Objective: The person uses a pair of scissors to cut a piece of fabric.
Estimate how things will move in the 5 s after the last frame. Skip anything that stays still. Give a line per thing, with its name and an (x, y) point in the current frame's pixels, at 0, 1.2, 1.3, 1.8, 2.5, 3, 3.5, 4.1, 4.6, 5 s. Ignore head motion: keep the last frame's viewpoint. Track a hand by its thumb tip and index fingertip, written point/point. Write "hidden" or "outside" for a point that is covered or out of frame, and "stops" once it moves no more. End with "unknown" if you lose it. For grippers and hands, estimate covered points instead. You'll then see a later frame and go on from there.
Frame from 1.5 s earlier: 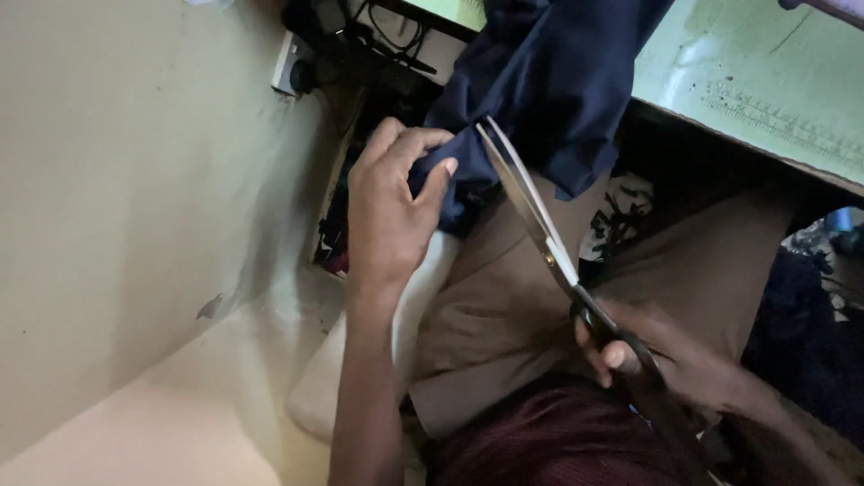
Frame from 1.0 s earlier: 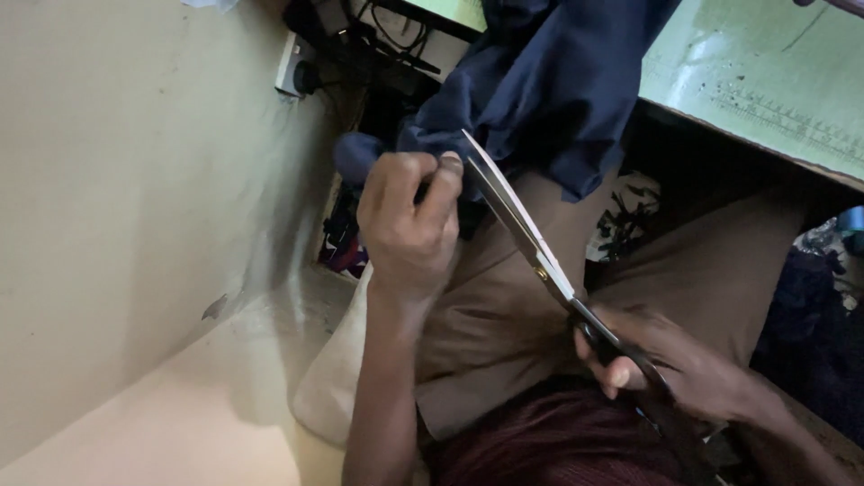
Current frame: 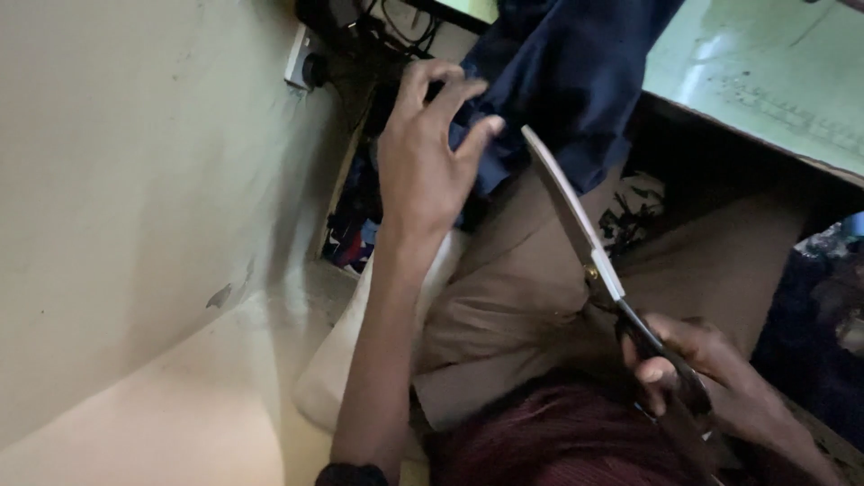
large black-handled scissors: (605, 277) (515, 275) (518, 270) (538, 268) (562, 280) (551, 286) (553, 289) (587, 276) (562, 250) (582, 240)
navy blue satin fabric: (556, 92) (468, 102) (464, 109) (459, 112) (523, 94) (523, 87) (524, 86) (542, 79) (536, 77) (522, 78)
left hand: (499, 119)/(482, 84) (337, 201)/(350, 201) (336, 202)/(352, 208) (342, 196)/(352, 209) (450, 166)/(450, 160) (434, 158)/(433, 197) (445, 156)/(446, 192) (478, 142)/(467, 104) (423, 134)/(432, 162) (423, 144)/(430, 166)
right hand: (641, 366)/(641, 381) (564, 364)/(557, 337) (572, 359)/(565, 331) (595, 347)/(607, 332) (617, 361)/(589, 370) (617, 364)/(588, 379) (581, 386)/(582, 379) (615, 360)/(615, 368) (606, 338)/(597, 326) (637, 311)/(631, 309)

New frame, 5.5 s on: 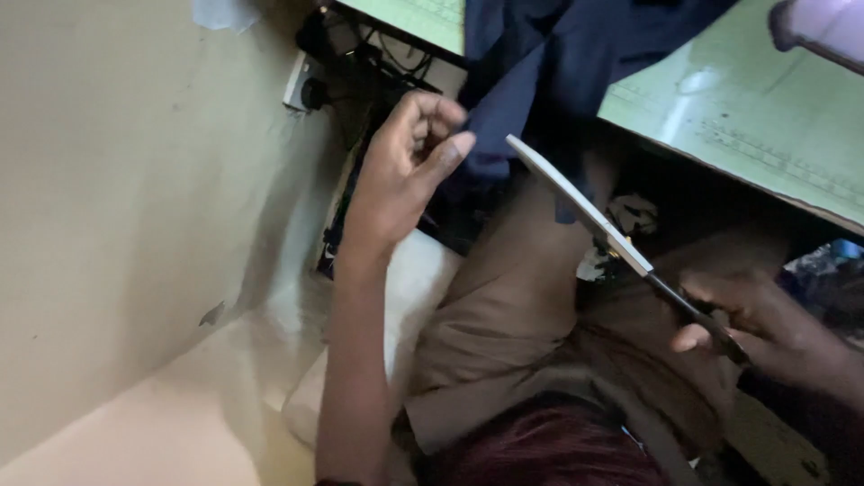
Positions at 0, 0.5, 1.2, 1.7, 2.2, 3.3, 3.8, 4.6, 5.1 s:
large black-handled scissors: (629, 254) (727, 266) (533, 308) (520, 301) (530, 298) (527, 274) (535, 268) (566, 275) (564, 288)
navy blue satin fabric: (547, 78) (632, 24) (545, 159) (545, 149) (549, 141) (530, 126) (519, 127) (582, 100) (588, 100)
left hand: (466, 139)/(462, 124) (604, 150)/(594, 171) (394, 194)/(392, 182) (389, 181)/(385, 204) (387, 173)/(396, 191) (369, 200)/(379, 203) (362, 197)/(371, 208) (449, 163)/(449, 148) (449, 162)/(452, 183)
right hand: (687, 335)/(683, 340) (764, 375)/(705, 371) (590, 388)/(576, 398) (584, 389)/(559, 391) (569, 389)/(583, 389) (580, 363)/(577, 343) (586, 349)/(604, 344) (619, 355)/(587, 369) (618, 378)/(595, 373)

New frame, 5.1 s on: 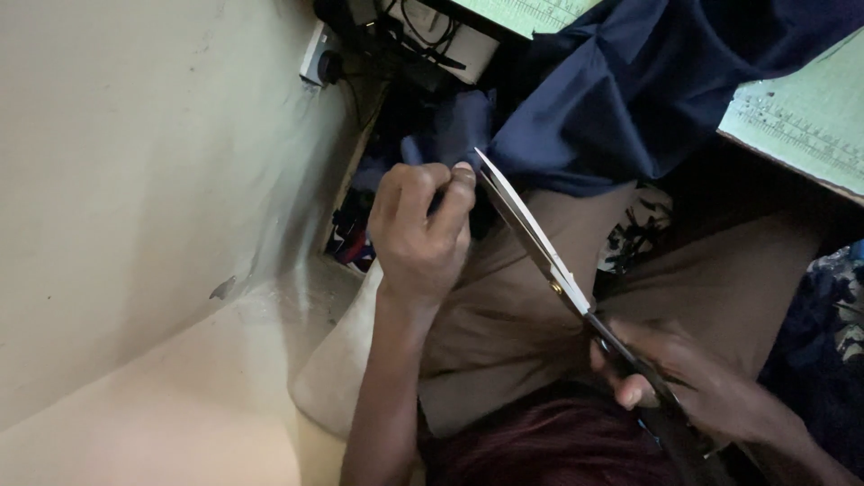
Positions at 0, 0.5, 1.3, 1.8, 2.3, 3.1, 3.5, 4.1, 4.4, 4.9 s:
large black-handled scissors: (571, 293) (571, 296) (582, 271) (605, 250) (635, 255) (695, 282) (550, 302) (552, 303) (555, 303) (584, 279)
navy blue satin fabric: (607, 101) (606, 99) (600, 96) (595, 90) (596, 95) (601, 141) (556, 153) (556, 133) stops
left hand: (459, 161)/(462, 183) (465, 156)/(464, 164) (446, 141)/(460, 148) (446, 143)/(459, 164) (463, 145)/(450, 137) (489, 238)/(477, 243) (433, 178)/(430, 168) (435, 180)/(437, 188) (434, 178)/(436, 181) (466, 155)/(455, 139)
right hand: (623, 388)/(599, 380) (605, 388)/(607, 392) (628, 365)/(603, 353) (693, 329)/(655, 273) (684, 345)/(711, 344) (733, 402)/(700, 392) (602, 387)/(580, 396) (612, 405)/(588, 403) (592, 396)/(608, 410) (629, 366)/(614, 385)

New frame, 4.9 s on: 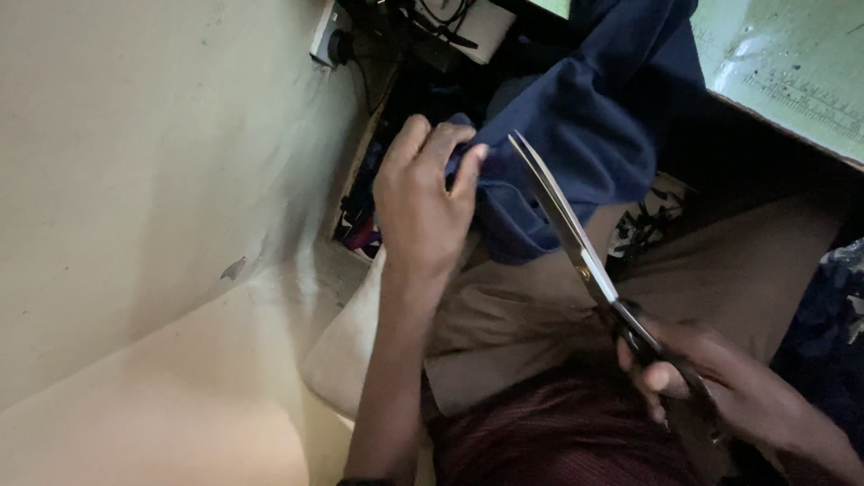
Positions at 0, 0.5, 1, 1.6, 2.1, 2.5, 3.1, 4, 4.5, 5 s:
large black-handled scissors: (599, 278) (582, 260) (594, 244) (594, 249) (627, 240) (619, 260) (608, 271) (709, 275) (689, 262) (531, 315)
navy blue satin fabric: (581, 128) (552, 121) (549, 118) (549, 120) (564, 120) (583, 109) (589, 109) (637, 77) (579, 201) (561, 161)
left hand: (479, 147)/(468, 131) (424, 153)/(431, 168) (426, 171)/(435, 167) (433, 162)/(435, 163) (513, 135)/(473, 151) (520, 105)/(522, 97) (523, 121)/(526, 133) (627, 90)/(609, 85) (484, 276)/(471, 289) (363, 174)/(367, 171)
right hand: (645, 369)/(627, 387) (643, 350)/(616, 325) (653, 321)/(619, 282) (648, 326)/(666, 328) (666, 331)/(672, 341) (674, 351)/(630, 357) (635, 374)/(635, 373) (752, 404)/(696, 406) (718, 386)/(676, 372) (569, 414)/(568, 399)

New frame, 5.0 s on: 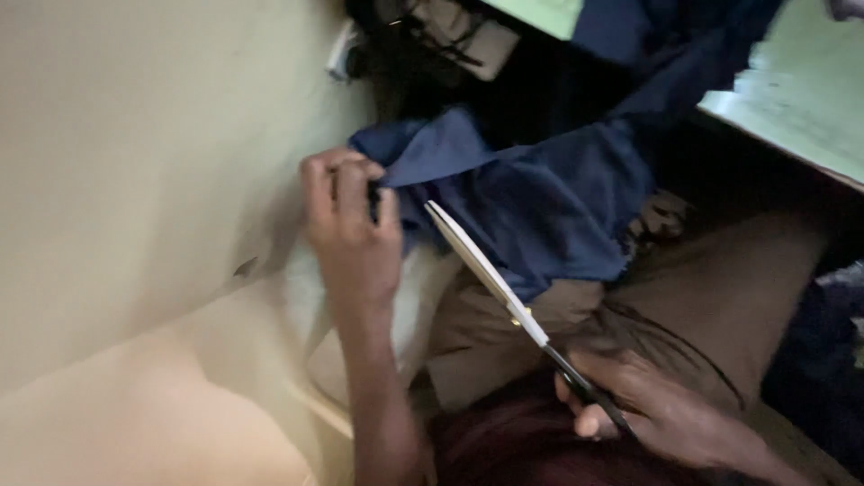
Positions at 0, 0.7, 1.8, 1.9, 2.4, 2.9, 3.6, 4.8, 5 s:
large black-handled scissors: (531, 324) (535, 285) (560, 306) (561, 302) (565, 317) (587, 322) (575, 287) (635, 276) (621, 283)
navy blue satin fabric: (560, 175) (529, 167) (588, 163) (589, 160) (581, 158) (583, 158) (566, 159) (556, 157) (574, 144)
left hand: (374, 184)/(378, 180) (362, 186)/(382, 200) (455, 181)/(453, 183) (458, 191)/(463, 187) (474, 178)/(473, 185) (459, 176)/(464, 173) (461, 178)/(464, 191) (517, 161)/(503, 173) (520, 155)/(521, 152)
right hand: (567, 421)/(566, 408) (576, 380)/(589, 364) (604, 386)/(582, 401) (610, 386)/(582, 404) (603, 421)/(585, 409) (629, 412)/(619, 430) (624, 379)/(606, 366) (663, 365)/(664, 379) (671, 377)/(637, 387)

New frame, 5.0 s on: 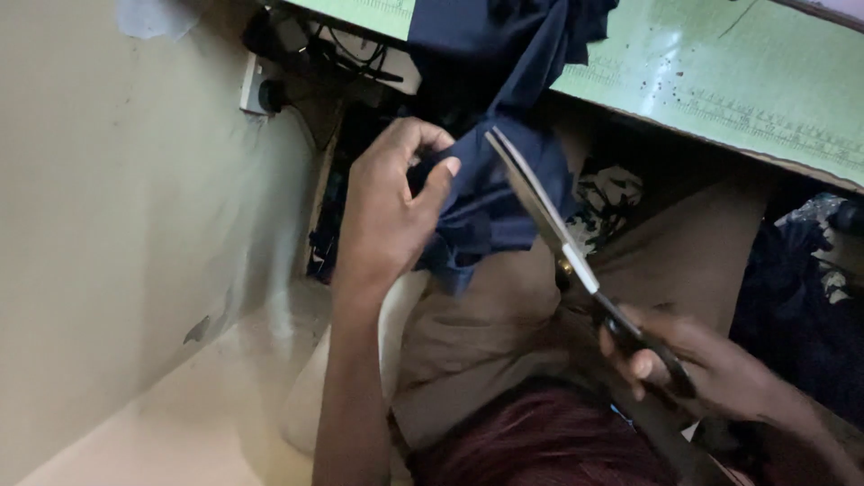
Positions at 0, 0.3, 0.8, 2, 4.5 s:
large black-handled scissors: (579, 270) (563, 286) (574, 286) (590, 246) hidden
navy blue satin fabric: (502, 142) (513, 142) (508, 131) (457, 92) (532, 200)
left hand: (451, 161)/(451, 158) (448, 155)/(439, 172) (454, 154)/(460, 172) (415, 155)/(430, 160) (424, 262)/(421, 254)
right hand: (637, 361)/(611, 371) (630, 377)/(591, 378) (613, 381)/(613, 379) (647, 334)/(642, 312) (693, 62)/(746, 107)

